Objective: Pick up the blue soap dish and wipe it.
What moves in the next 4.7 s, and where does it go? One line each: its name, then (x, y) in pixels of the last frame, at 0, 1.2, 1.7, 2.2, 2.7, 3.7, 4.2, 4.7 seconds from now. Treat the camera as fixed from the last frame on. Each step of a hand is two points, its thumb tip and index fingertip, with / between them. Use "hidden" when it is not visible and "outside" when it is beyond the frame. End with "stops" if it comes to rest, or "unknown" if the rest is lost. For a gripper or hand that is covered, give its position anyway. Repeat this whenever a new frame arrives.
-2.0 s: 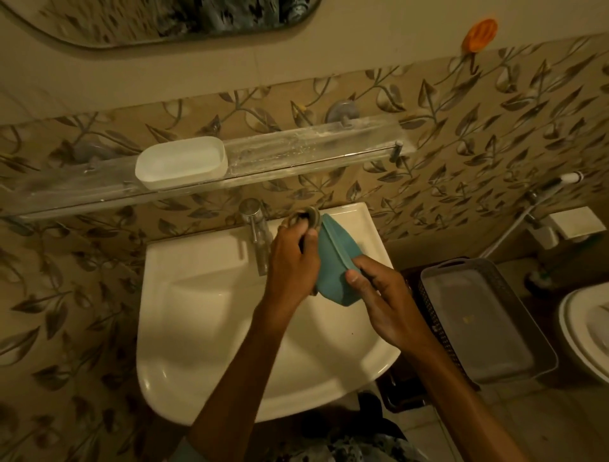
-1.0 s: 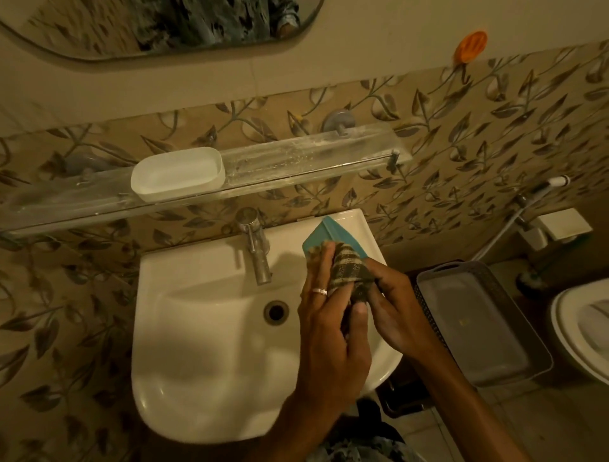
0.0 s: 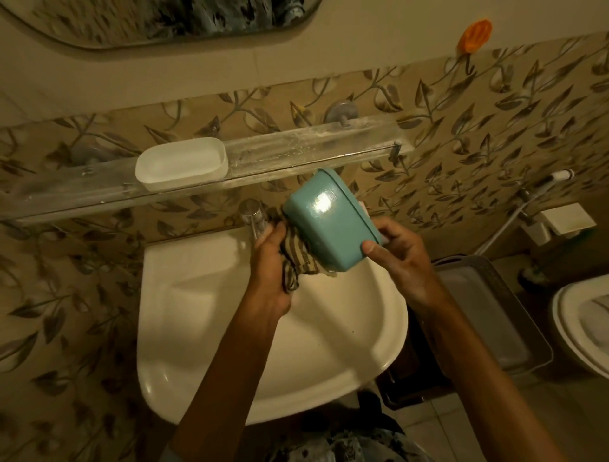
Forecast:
blue plastic soap dish: (333, 220) (358, 215) (362, 218) (389, 207) (404, 199) (345, 224) (363, 234) (364, 238)
checkered cloth: (297, 253) (314, 188) (333, 208) (357, 195) (311, 245) (265, 200) (314, 207) (326, 204)
left hand: (286, 224)/(295, 213) (307, 211)/(322, 193) (330, 232)/(337, 205) (356, 226)/(379, 197) (289, 217)/(298, 186) (259, 235)/(271, 203) (307, 234)/(330, 189) (319, 231)/(340, 186)
right hand: (360, 244)/(352, 229) (397, 177)/(377, 203) (396, 191)/(369, 213) (424, 177)/(395, 199) (473, 174)/(425, 176) (404, 192)/(377, 218) (413, 202)/(375, 218) (412, 205)/(374, 224)

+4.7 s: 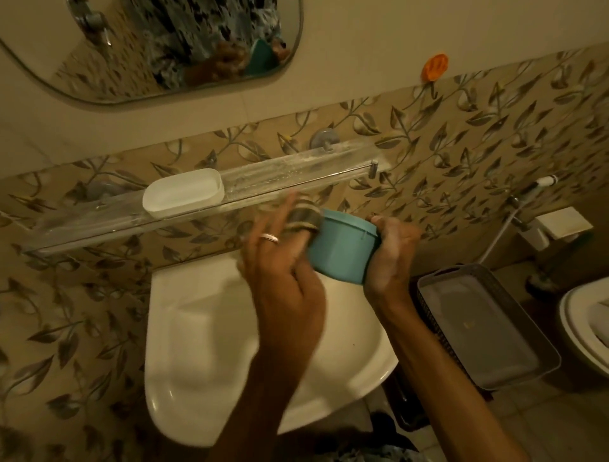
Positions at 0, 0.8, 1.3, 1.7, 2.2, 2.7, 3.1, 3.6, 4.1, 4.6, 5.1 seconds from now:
blue plastic soap dish: (341, 246) (322, 266) (303, 256) (325, 258) (336, 269) (351, 259) (338, 275) (373, 270) (376, 280) (375, 290) (351, 302)
checkered cloth: (303, 217) (304, 326) (282, 295) (257, 259) (305, 257) (323, 268) (304, 259) (261, 271) (313, 277) (347, 280) (261, 251)
left hand: (299, 241)/(313, 201) (274, 277)/(301, 255) (342, 290)/(280, 256) (271, 273)/(258, 245) (303, 296)/(315, 263) (331, 304)/(341, 268) (305, 295)/(315, 251) (260, 284)/(262, 245) (305, 298)/(315, 259) (338, 307)/(354, 273) (269, 264)/(266, 251)
right hand: (380, 214)/(348, 233) (372, 244)/(333, 246) (338, 237)/(318, 248) (367, 216)/(336, 247) (371, 231)/(348, 261) (370, 235)/(347, 270) (374, 232)/(354, 267) (419, 248)/(394, 250) (422, 251)/(394, 263) (407, 249)/(366, 257) (377, 264)/(352, 262)

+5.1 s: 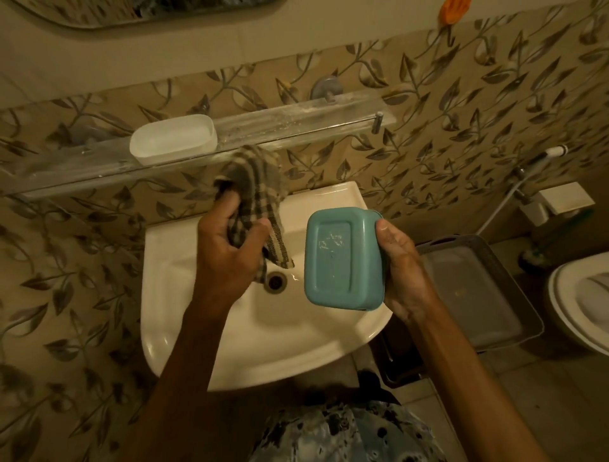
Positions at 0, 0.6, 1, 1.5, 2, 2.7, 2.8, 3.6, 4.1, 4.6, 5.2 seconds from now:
blue plastic soap dish: (345, 258) (349, 233) (365, 237) (344, 241) (325, 222) (330, 218) (336, 243) (320, 219) (334, 228) (337, 228) (295, 203)
checkered cloth: (254, 200) (361, 260) (339, 249) (322, 205) (348, 240) (331, 232) (327, 212) (331, 258) (296, 198) (304, 205) (338, 216)
left hand: (263, 214)/(260, 200) (343, 292)/(372, 262) (320, 282)/(344, 255) (315, 239)/(327, 206) (339, 269)/(360, 237) (326, 268)/(339, 226) (324, 244)/(334, 210) (324, 287)/(348, 253) (301, 226)/(308, 204) (302, 236)/(308, 203) (337, 248)/(351, 215)
right hand: (374, 221)/(349, 219) (388, 214)/(353, 219) (403, 201)/(374, 206) (368, 203)/(342, 209) (358, 212)/(336, 215) (361, 196)/(335, 201) (353, 201)/(329, 206) (353, 196)/(328, 203) (363, 191)/(339, 194) (364, 194)/(341, 193) (344, 207)/(323, 205)

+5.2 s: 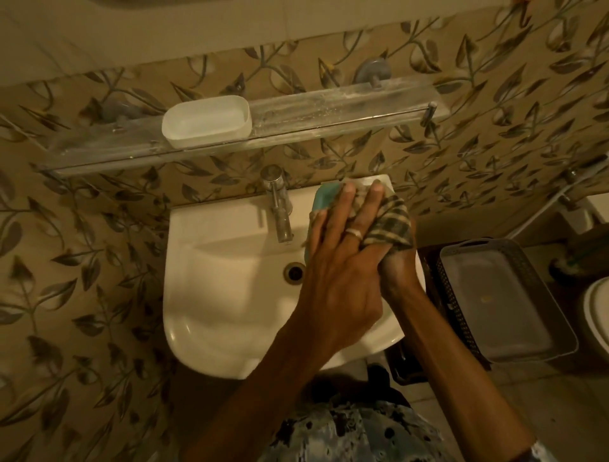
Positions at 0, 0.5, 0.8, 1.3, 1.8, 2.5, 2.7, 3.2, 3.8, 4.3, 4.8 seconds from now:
blue plastic soap dish: (331, 198) (351, 250) (359, 229) (334, 238) (347, 253) (353, 242) (357, 243) (345, 254) (356, 262) (356, 247) (354, 234)
checkered cloth: (383, 219) (320, 203) (328, 289) (286, 280) (285, 259) (260, 229) (320, 221) (378, 271) (343, 255) (344, 234) (390, 244)
left hand: (380, 255)/(397, 219) (322, 206)/(328, 189) (315, 269)/(312, 245) (312, 257)/(308, 246) (303, 257)/(306, 237) (265, 220)/(258, 202) (324, 235)/(324, 211) (370, 289)/(388, 282) (352, 290)/(356, 266) (356, 276)/(359, 247) (371, 278)/(400, 250)
right hand: (384, 206)/(362, 203) (378, 211)/(355, 217) (387, 190)/(370, 199) (307, 286)/(304, 277) (397, 205)/(370, 203) (399, 223)/(354, 214) (390, 226)/(356, 215) (383, 240)/(353, 234) (375, 253)/(359, 229) (377, 240)/(360, 222) (389, 235)/(363, 216)

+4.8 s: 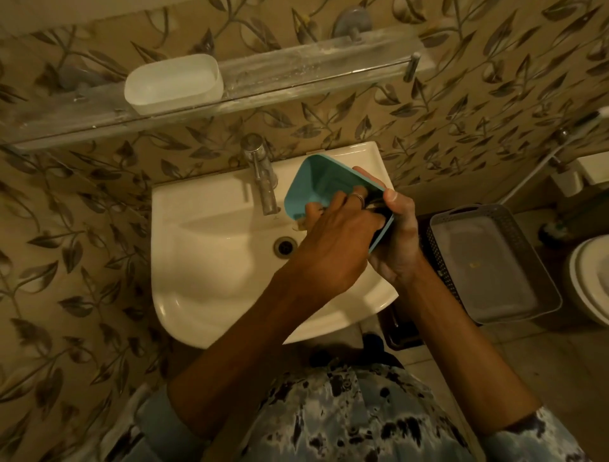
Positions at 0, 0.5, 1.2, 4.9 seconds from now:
blue plastic soap dish: (335, 198) (344, 197) (343, 205) (353, 197)
checkered cloth: (373, 208) (337, 210) (327, 216) (349, 256)
left hand: (355, 243)/(383, 214) (342, 244)/(349, 214) (332, 249)/(344, 220) (376, 248)/(381, 220)
right hand: (368, 195)/(345, 181) (371, 183)/(347, 169) (365, 189)/(345, 170) (366, 192)/(360, 187)

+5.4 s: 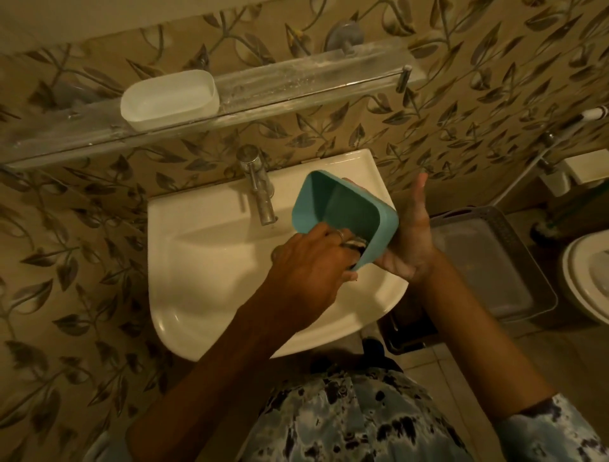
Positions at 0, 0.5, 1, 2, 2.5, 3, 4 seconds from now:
blue plastic soap dish: (344, 216) (339, 216) (341, 242) (343, 232) (343, 230) (344, 231) (371, 219)
checkered cloth: (350, 244) (336, 282) (306, 230) (349, 247) (334, 211) (338, 275) (306, 280)
left hand: (362, 264)/(365, 244) (362, 275)/(365, 230) (310, 210)/(319, 204) (346, 250)/(359, 224) (342, 246)/(344, 209) (351, 268)/(371, 252) (291, 281)/(317, 282)
right hand: (405, 177)/(338, 185) (359, 208)/(343, 183) (351, 226)/(333, 189) (362, 216)/(340, 199) (363, 211)/(342, 191) (366, 218)/(349, 193) (396, 207)/(380, 185)

